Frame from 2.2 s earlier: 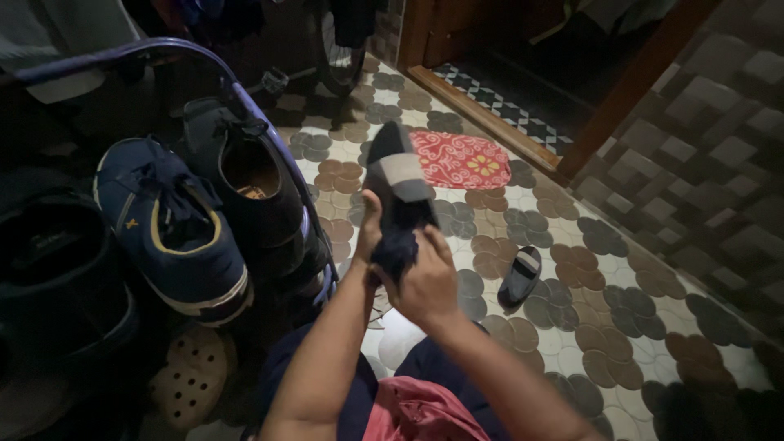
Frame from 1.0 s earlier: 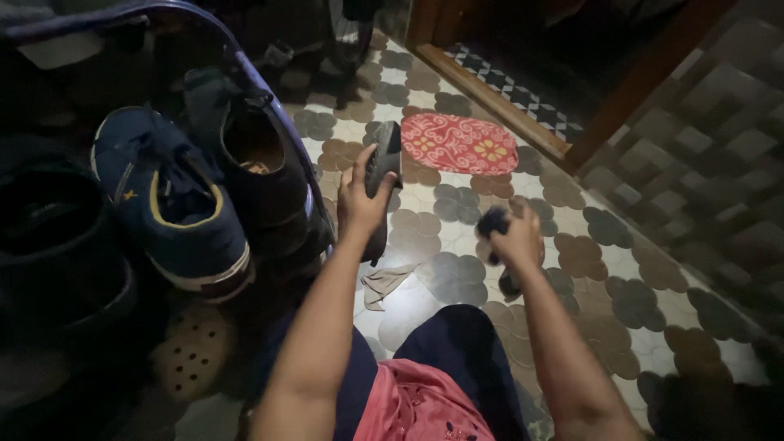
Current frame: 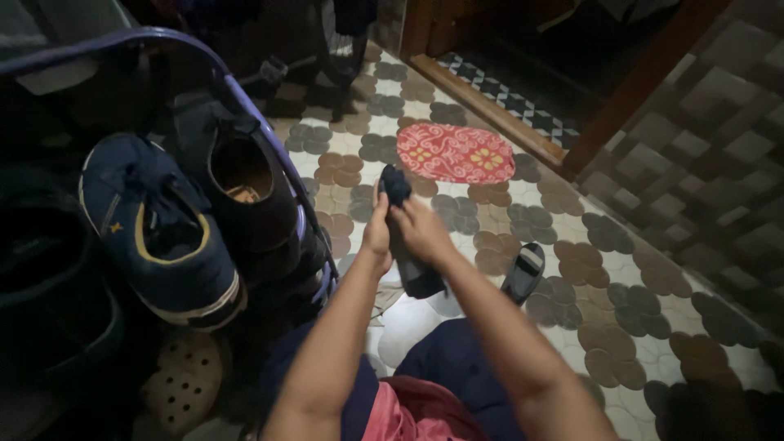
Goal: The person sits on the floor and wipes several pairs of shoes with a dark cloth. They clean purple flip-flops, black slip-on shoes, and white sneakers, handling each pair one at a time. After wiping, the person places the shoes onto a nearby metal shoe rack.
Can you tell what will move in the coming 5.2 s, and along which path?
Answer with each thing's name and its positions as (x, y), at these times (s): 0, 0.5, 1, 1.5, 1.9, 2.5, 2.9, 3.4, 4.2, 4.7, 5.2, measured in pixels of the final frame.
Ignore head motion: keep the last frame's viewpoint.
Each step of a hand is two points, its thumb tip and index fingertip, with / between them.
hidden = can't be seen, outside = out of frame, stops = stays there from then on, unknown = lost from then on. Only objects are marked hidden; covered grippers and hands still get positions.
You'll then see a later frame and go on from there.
black slip-on shoe with beige strap: (407, 245) (411, 219) (395, 207) (384, 213) (392, 216) (386, 202) (388, 219) (376, 215) (376, 218) (385, 219) (433, 250)
dark navy cloth: (396, 190) (471, 212) (409, 237) (398, 204) (459, 227) (399, 222) (423, 259) (473, 230) (391, 276) (421, 270) (442, 288)
left hand: (382, 193)/(384, 177) (384, 186)/(402, 187) (362, 183)/(406, 181) (354, 185)/(384, 174) (357, 181)/(394, 183) (369, 191)/(361, 175) (371, 181)/(378, 178) (364, 195)/(371, 192) (371, 200)/(372, 194) (361, 203)/(347, 192) (319, 183)/(369, 170)
right hand: (397, 214)/(399, 205) (470, 221)/(473, 208) (422, 249)/(414, 239) (417, 222)/(407, 211) (462, 225)/(455, 212) (402, 255)/(401, 241) (413, 289)/(424, 267) (473, 240)/(487, 217) (403, 311)/(390, 291) (412, 254)/(425, 250) (441, 270)/(455, 264)

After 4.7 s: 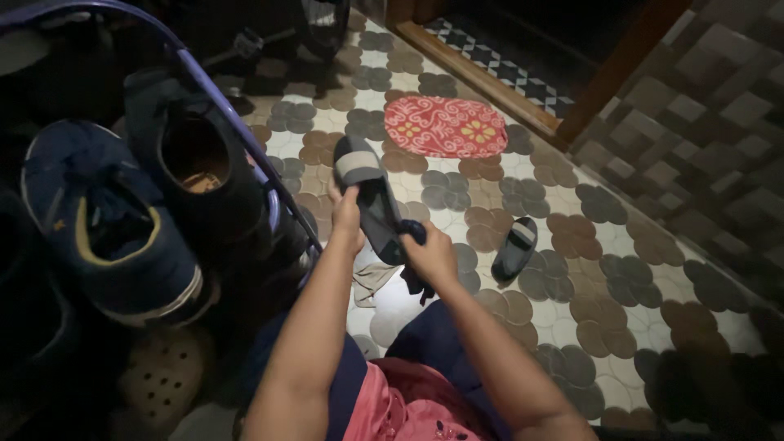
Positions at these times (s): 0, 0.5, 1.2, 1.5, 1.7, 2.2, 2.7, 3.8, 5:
black slip-on shoe with beige strap: (371, 200) (428, 233) (448, 245) stops
dark navy cloth: (414, 251) (439, 268) (411, 202) (433, 182) (462, 177) (440, 215) (429, 224) (406, 231) (475, 179)
left hand: (351, 183)/(337, 172) (305, 164)/(358, 148) (382, 185)/(413, 178) (388, 181)/(434, 190) (361, 170)/(419, 160) (421, 219)/(434, 191) (418, 208)/(416, 205) (399, 187)/(395, 195) (342, 170)/(401, 141)
right hand: (404, 235)/(417, 230) (437, 250)/(451, 243) (409, 196)/(413, 195) (454, 160)/(433, 175) (470, 171)/(473, 168) (468, 185)/(457, 178) (444, 225)/(444, 212) (419, 230)/(411, 223) (483, 179)/(464, 169)

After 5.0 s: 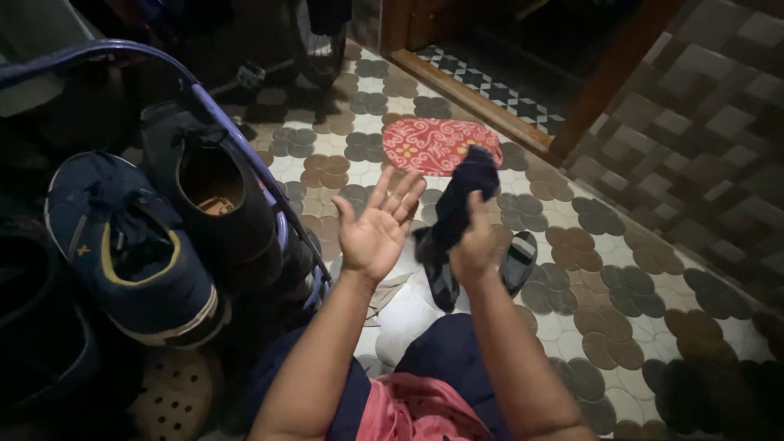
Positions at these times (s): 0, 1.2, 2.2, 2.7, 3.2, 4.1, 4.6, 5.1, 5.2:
black slip-on shoe with beige strap: (518, 262) (518, 262) (518, 262) (518, 262) (515, 261) (509, 286) (431, 217) (379, 213) (385, 217)
dark navy cloth: (463, 198) (387, 242) (411, 283) (404, 248) (493, 298) (490, 322) (421, 259) (452, 262) (468, 248)
left hand: (332, 196)/(388, 166) (352, 207)/(367, 188) (412, 242)/(415, 237) (417, 234)/(416, 232) (390, 221)/(384, 214) (406, 236)/(405, 235) (395, 213)/(404, 218) (348, 196)/(391, 201) (360, 200)/(386, 197)
right hand: (471, 199)/(452, 189) (401, 267)/(393, 248) (460, 233)/(431, 234) (430, 272)/(442, 231) (493, 284)/(496, 277) (503, 315)/(499, 307) (453, 278)/(438, 257) (461, 243)/(455, 227) (474, 210)/(470, 204)

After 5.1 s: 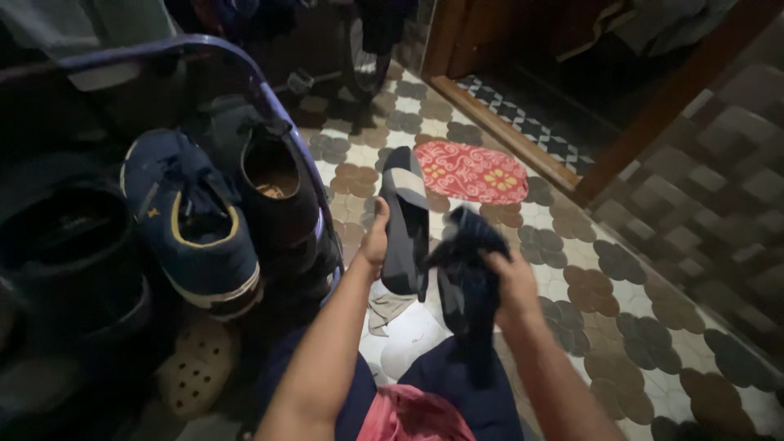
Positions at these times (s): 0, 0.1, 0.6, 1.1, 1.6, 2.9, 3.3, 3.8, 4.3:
black slip-on shoe with beige strap: (405, 220) (411, 225) (418, 238) (414, 220) (414, 257) (400, 235) (382, 222) (382, 219) (412, 212)
dark navy cloth: (473, 276) (490, 264) (436, 161) (428, 228) (407, 182) (454, 142) (392, 222) (456, 290) (416, 215)
left hand: (380, 199)/(419, 210) (392, 204)/(415, 206) (407, 210)/(434, 228) (392, 200)/(429, 213) (397, 212)/(402, 200) (374, 202)/(423, 224) (357, 199)/(389, 196) (346, 186)/(392, 193) (381, 196)/(425, 207)
right hand: (484, 258)/(480, 242) (501, 228)/(497, 222) (435, 175)/(448, 147) (442, 234)/(440, 228) (402, 213)/(403, 182) (447, 187)/(451, 164) (404, 253)/(407, 224) (472, 272)/(468, 261) (396, 238)/(404, 216)

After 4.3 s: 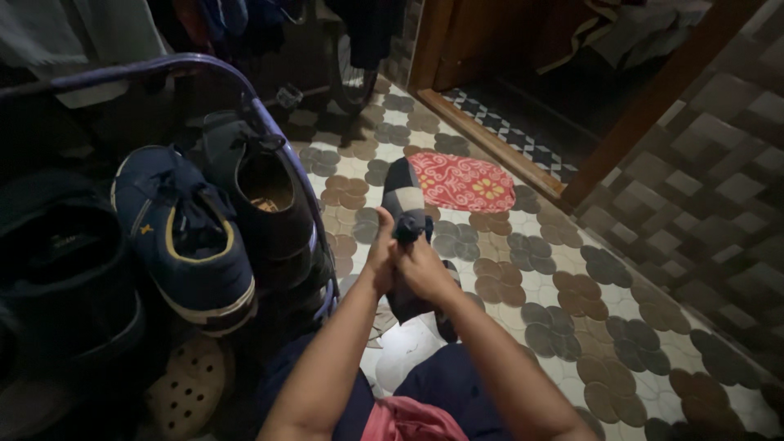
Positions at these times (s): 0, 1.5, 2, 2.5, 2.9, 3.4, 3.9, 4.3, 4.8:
black slip-on shoe with beige strap: (405, 227) (426, 222) (422, 229) (421, 239) (397, 241) (400, 257) (409, 255) (395, 241) (389, 247)
dark navy cloth: (410, 229) (445, 232) (432, 240) (421, 259) (417, 283) (429, 277) (426, 317) (453, 245) (431, 247)
left hand: (375, 211)/(419, 222) (397, 219)/(425, 216) (393, 223)/(421, 219) (392, 226)/(430, 224) (374, 212)/(405, 211) (372, 214)/(402, 219) (385, 223)/(394, 219) (362, 208)/(403, 209) (356, 211)/(386, 207)
right hand: (391, 252)/(398, 231) (389, 231)/(418, 248) (398, 253)/(403, 243) (396, 273)/(409, 237) (395, 323)/(401, 283) (423, 325)/(423, 317) (426, 307)/(421, 296) (461, 230)/(462, 221) (446, 238)/(438, 224)

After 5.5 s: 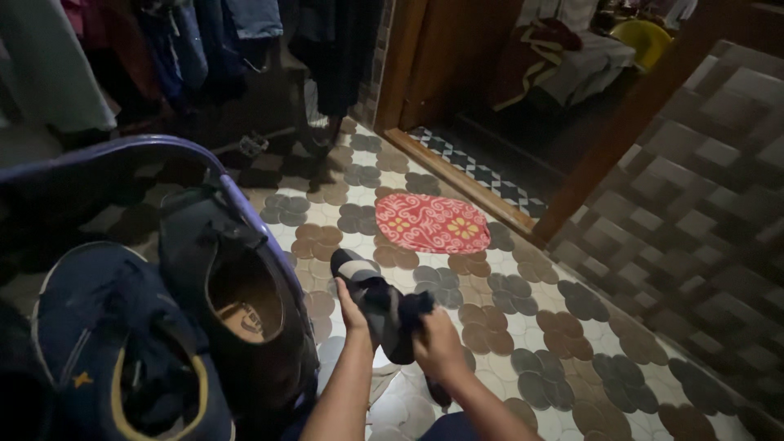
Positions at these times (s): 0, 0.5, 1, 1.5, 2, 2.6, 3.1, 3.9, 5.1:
black slip-on shoe with beige strap: (371, 303) (422, 293) (417, 293) (384, 304) (382, 316) (366, 297) (372, 320) (346, 310) (351, 361)
dark navy cloth: (410, 314) (437, 304) (435, 289) (411, 327) (452, 309) (386, 311) (458, 390) (394, 369) outside
left hand: (337, 278)/(368, 272) (398, 276)/(426, 286) (395, 277)/(416, 278) (356, 275)/(381, 270) (350, 278)/(380, 276) (363, 292)/(368, 281) (330, 285)/(363, 276) (308, 300)/(328, 280) (338, 383)/(372, 372)
right hand: (415, 329)/(414, 314) (393, 320)/(408, 307) (389, 293)/(415, 302) (387, 373)/(398, 359) (465, 324)/(462, 294) (393, 341)/(380, 306) (478, 356)/(468, 338) (394, 394)/(391, 358) outside/(386, 435)

